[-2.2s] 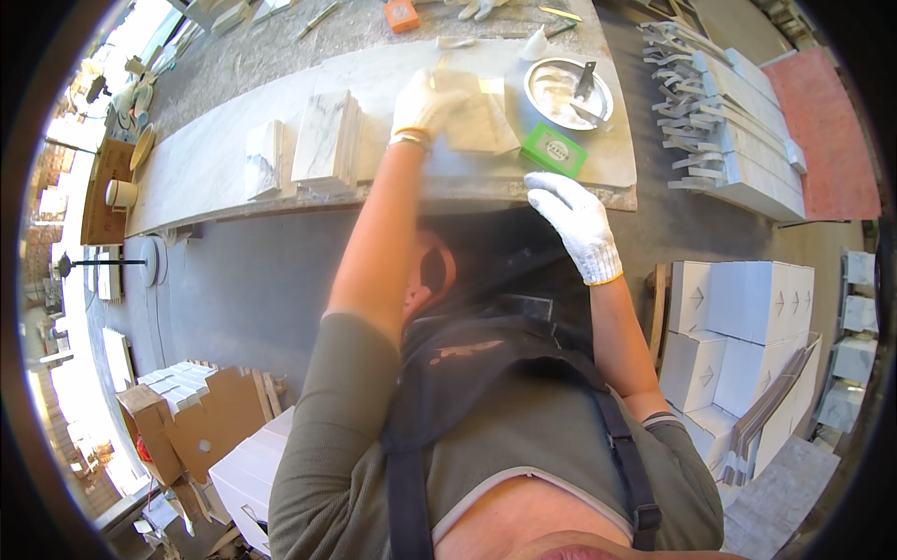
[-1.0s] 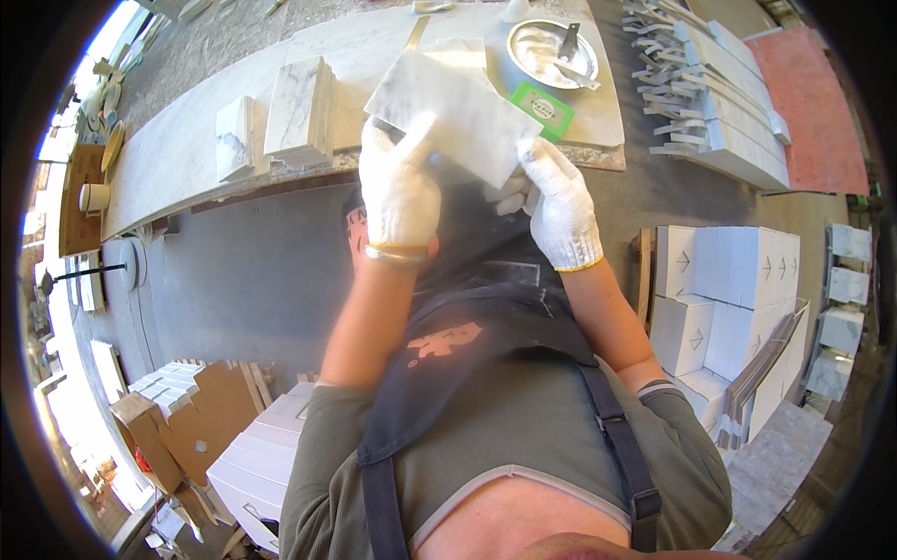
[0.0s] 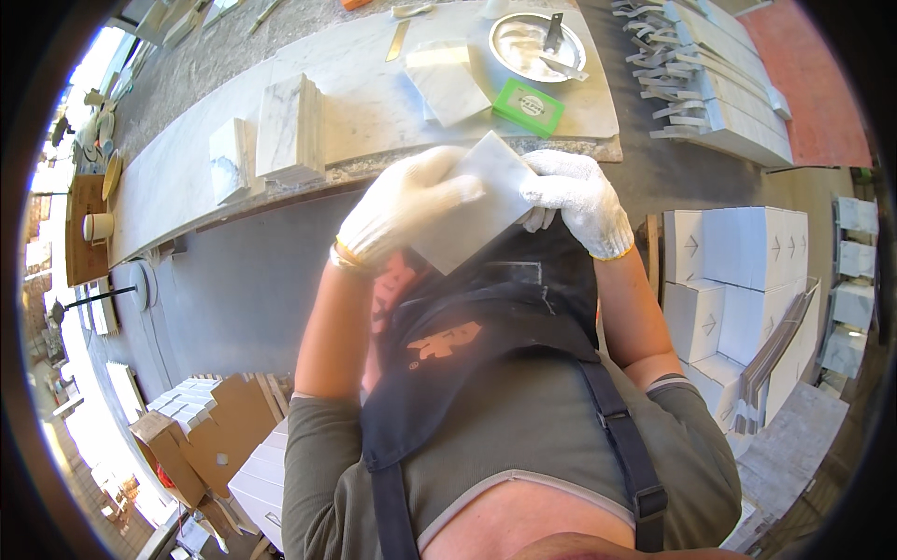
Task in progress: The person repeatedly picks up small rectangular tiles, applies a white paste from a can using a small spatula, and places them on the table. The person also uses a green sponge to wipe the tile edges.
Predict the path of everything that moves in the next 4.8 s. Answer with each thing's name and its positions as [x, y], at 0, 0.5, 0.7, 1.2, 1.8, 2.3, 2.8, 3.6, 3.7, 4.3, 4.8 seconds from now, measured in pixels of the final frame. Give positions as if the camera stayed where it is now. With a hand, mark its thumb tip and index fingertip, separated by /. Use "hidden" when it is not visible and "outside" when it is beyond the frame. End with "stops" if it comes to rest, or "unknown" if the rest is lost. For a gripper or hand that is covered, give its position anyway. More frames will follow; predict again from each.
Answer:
white marble tile: [468, 203] [477, 203] [471, 198] [479, 112] [485, 101] stops
flat metal spatula blade: [563, 69] [563, 69] [563, 69] [563, 69] [559, 45] [553, 57] [544, 52] [542, 48] [541, 48] [545, 60] [556, 62]
left hand: [478, 190]/[472, 165] [480, 189]/[481, 173] [472, 181]/[474, 169] [480, 86]/[475, 93] [489, 79]/[485, 80] stops
right hand: [529, 183]/[508, 182] [511, 145]/[490, 137] [510, 151]/[491, 139] [577, 73]/[589, 63] [570, 53]/[573, 52] [553, 54]/[552, 56] [559, 55]/[549, 53] [558, 54]/[551, 47] [558, 54]/[550, 48] [563, 61]/[555, 60] [551, 59]/[547, 60]

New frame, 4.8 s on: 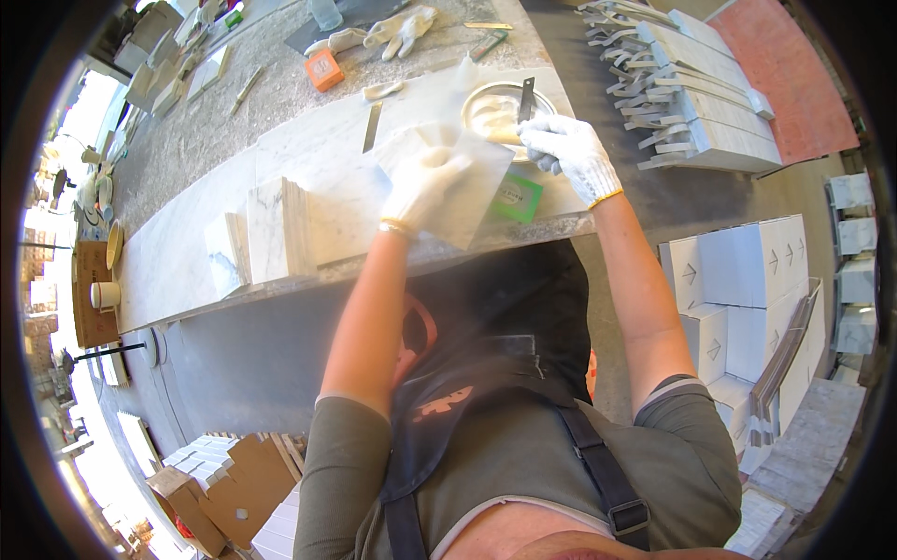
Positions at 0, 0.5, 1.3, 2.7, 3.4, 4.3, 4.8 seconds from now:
flat metal spatula blade: [530, 141] [541, 139] hidden hidden hidden [553, 146] hidden
small white squeeze bottle: [464, 73] [464, 73] [467, 75] [528, 135] [529, 134] [506, 70] [451, 77]
right hand: [525, 136]/[521, 135] [545, 131]/[546, 126] [468, 88]/[461, 73] [534, 148]/[526, 135] [532, 148]/[525, 133] [506, 82]/[511, 62] [461, 89]/[456, 74]

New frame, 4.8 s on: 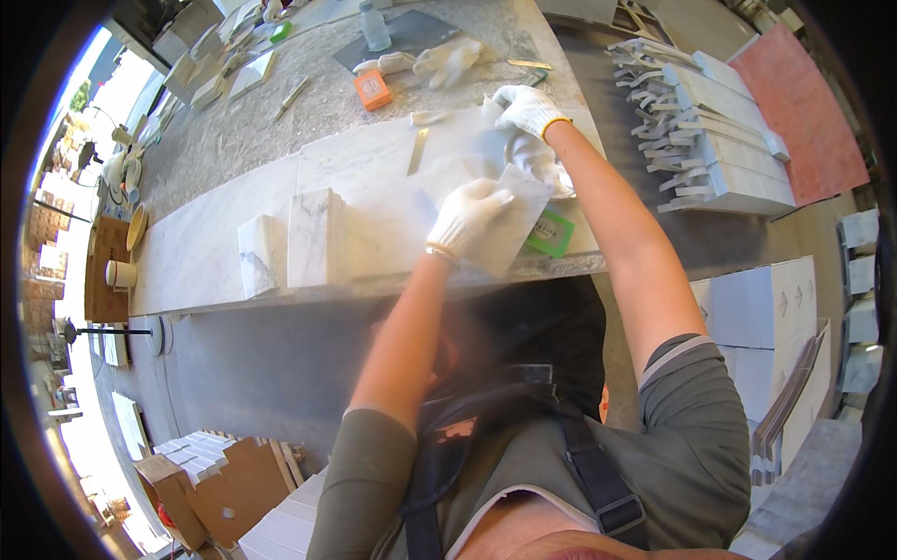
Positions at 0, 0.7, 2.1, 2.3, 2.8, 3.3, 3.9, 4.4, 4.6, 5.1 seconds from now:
white marble tile: [503, 220] [501, 220] [499, 219] [495, 216] [520, 162] [425, 213] [333, 257] stops
flat metal spatula blade: hidden hidden [563, 172] [569, 168] [598, 191] [588, 201] [479, 223] [370, 209] [353, 214] [359, 236]
left hand: [507, 197]/[504, 197] [507, 195]/[498, 192] [503, 194]/[496, 193] [501, 192]/[494, 191] [532, 156]/[515, 150] [436, 183]/[431, 173] [349, 223]/[342, 221] [355, 265]/[327, 212] stops
right hand: [501, 124]/[497, 109] [576, 178]/[587, 175] [569, 167]/[562, 160] [580, 175]/[578, 161] [598, 200]/[598, 179] [599, 216]/[594, 203] [496, 229]/[493, 228] [391, 211]/[389, 194] [372, 213]/[370, 199] [381, 231]/[371, 218]

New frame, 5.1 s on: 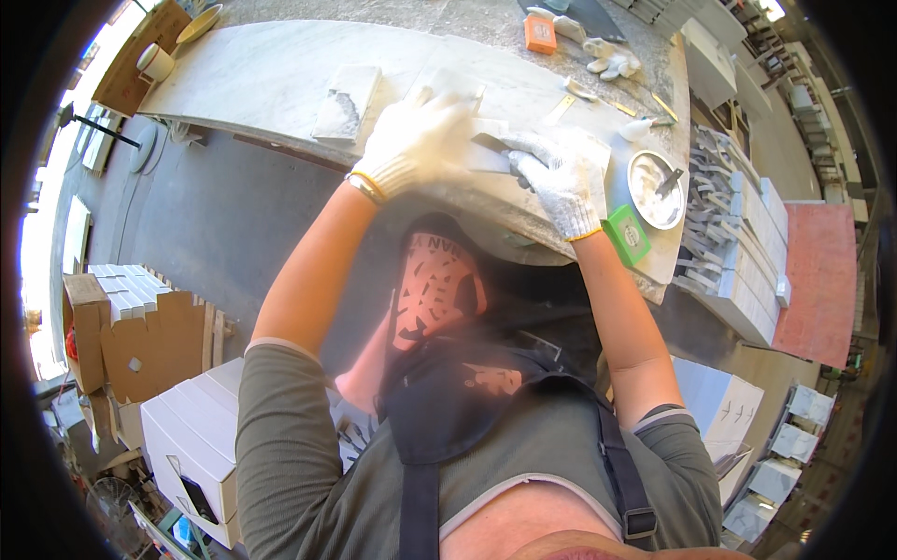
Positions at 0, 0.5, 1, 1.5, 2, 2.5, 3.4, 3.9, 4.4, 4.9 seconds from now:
flat metal spatula blade: [496, 144] [496, 141] [493, 138] [489, 137] [507, 149] [489, 147] [574, 151] [493, 121] stops
left hand: [458, 169]/[463, 111] [462, 171]/[466, 111] [458, 173]/[468, 111] [460, 174]/[468, 111] [461, 169]/[464, 107] [464, 174]/[464, 109] [551, 252]/[565, 188] [469, 175]/[470, 106] stops
right hand: [514, 153]/[505, 137] [513, 149]/[505, 132] [511, 146]/[502, 131] [509, 145]/[499, 129] [527, 163]/[518, 148] [517, 171]/[512, 159] [589, 172]/[587, 160] [515, 131]/[509, 121] [512, 138]/[506, 125] [509, 137]/[504, 127]

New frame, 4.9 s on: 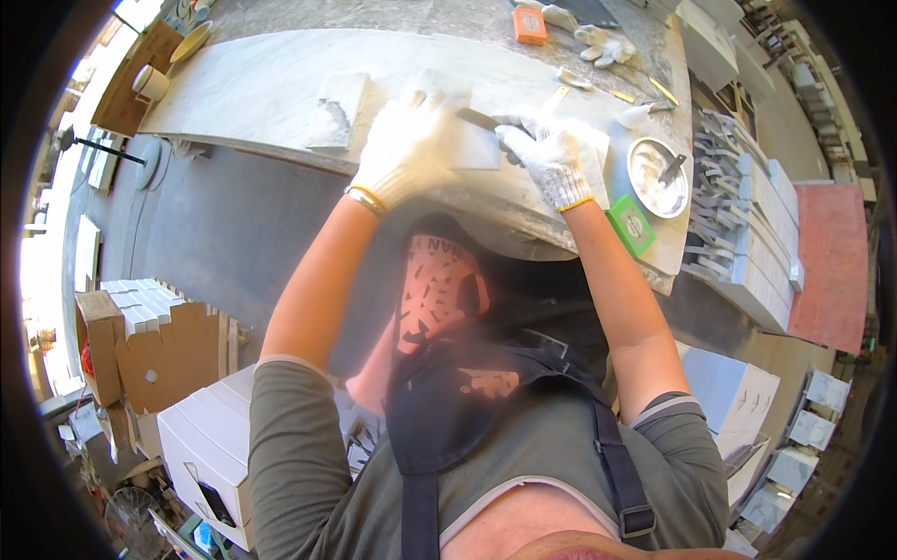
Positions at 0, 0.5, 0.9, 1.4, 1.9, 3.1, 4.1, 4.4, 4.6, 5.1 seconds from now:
flat metal spatula blade: [482, 120] [478, 139] [475, 153] [502, 116] [492, 118] [488, 146] [488, 142] [502, 131] [501, 122] [521, 188]
right hand: [500, 133]/[495, 123] [498, 147]/[491, 134] [498, 158]/[492, 147] [518, 131]/[510, 122] [495, 140]/[484, 124] [493, 156]/[481, 140] [494, 162]/[482, 144] [513, 158]/[510, 138] [511, 155]/[515, 131] [526, 194]/[523, 180]

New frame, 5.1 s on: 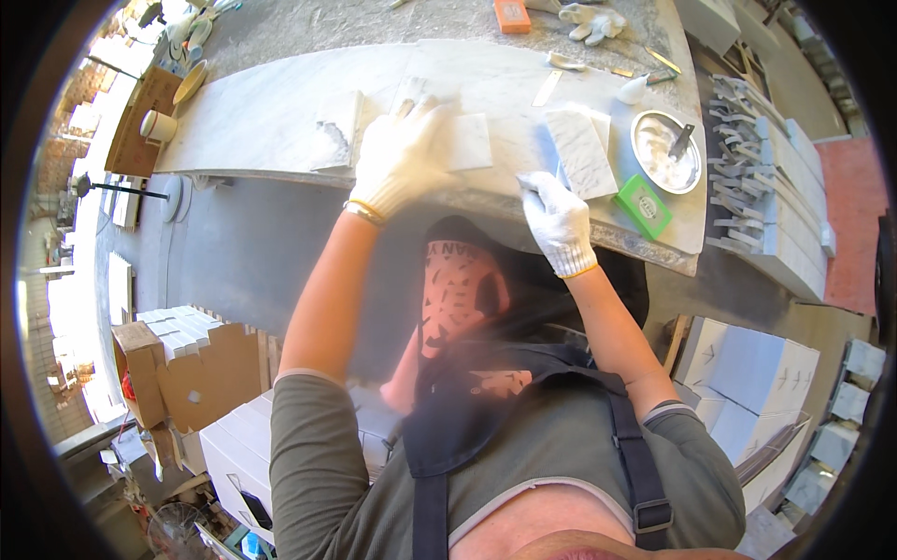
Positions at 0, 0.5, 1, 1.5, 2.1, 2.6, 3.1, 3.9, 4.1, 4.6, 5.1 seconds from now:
white marble tile: [437, 144] [437, 142] [439, 144] [436, 143] [533, 237] [569, 279] [561, 270] [560, 274] [552, 264] [553, 284] [548, 297]
flat metal spatula blade: [524, 182] [479, 120] [473, 122] [542, 175] [627, 208] [631, 217] [636, 230] [646, 254] [661, 242] [688, 235] [605, 243]
left hand: [458, 177]/[446, 110] [457, 177]/[448, 109] [458, 176]/[448, 112] [454, 172]/[446, 112] [546, 270]/[526, 193] [574, 292]/[576, 244] [585, 292]/[572, 234] [561, 276]/[561, 245] [548, 268]/[546, 241] [546, 268]/[551, 250] [536, 279]/[546, 262]
right hand: [530, 187]/[525, 174] [505, 123]/[499, 112] [498, 133]/[490, 119] [565, 193]/[561, 170] [623, 234]/[618, 202] [614, 232]/[617, 190] [597, 286]/[582, 265] [635, 274]/[598, 279] [664, 232]/[637, 231] [697, 236]/[656, 234] [622, 260]/[604, 232]

